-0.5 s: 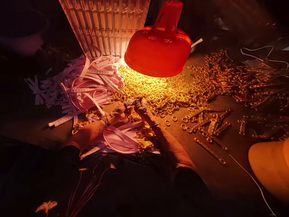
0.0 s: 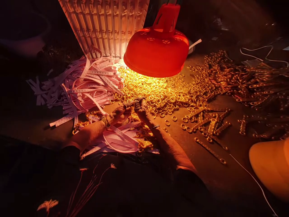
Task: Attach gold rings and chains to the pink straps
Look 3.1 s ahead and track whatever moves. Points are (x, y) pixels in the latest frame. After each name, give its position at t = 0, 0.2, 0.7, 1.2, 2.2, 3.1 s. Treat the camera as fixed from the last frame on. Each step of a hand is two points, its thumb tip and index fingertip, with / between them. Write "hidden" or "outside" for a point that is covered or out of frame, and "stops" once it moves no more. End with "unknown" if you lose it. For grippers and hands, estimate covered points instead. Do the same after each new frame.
single pink strap: (118, 133) (118, 133) (111, 131) (127, 134) (122, 137) (114, 136)
right hand: (130, 104)/(130, 101) (136, 104)/(136, 107) (133, 101)/(137, 104) (132, 137)/(136, 134) unknown

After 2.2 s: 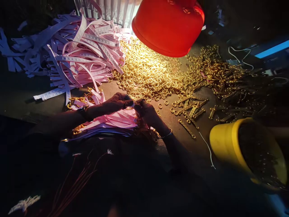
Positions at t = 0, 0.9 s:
bundle of pink straps with gold chains: (111, 122) (116, 118)
single pink strap: (124, 113) (115, 113)

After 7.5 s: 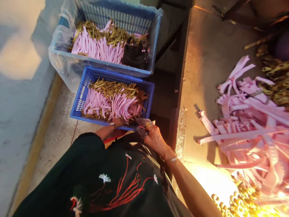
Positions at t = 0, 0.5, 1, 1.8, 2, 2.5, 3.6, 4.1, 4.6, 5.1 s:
small blue plastic basket: (113, 99) (119, 114) (128, 134) hidden hidden hidden hidden hidden hidden hidden
bunch of loose pink straps: (253, 133) (253, 133) (253, 133) (253, 133) (253, 133) (250, 141) (234, 144) (236, 148) (237, 142) (236, 138)

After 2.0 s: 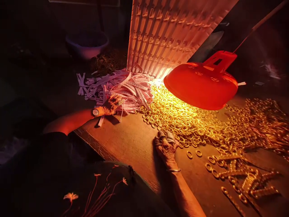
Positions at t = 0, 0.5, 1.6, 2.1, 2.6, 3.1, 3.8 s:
bunch of loose pink straps: (124, 95) (124, 94) (122, 102) (121, 105) (125, 98) (123, 98) (123, 110)
left hand: (116, 111)/(118, 105) (122, 102)/(123, 98) (123, 115)/(124, 110) (125, 114)/(128, 109) (131, 92)/(137, 82) (130, 88)/(131, 84) (128, 126)/(133, 118)

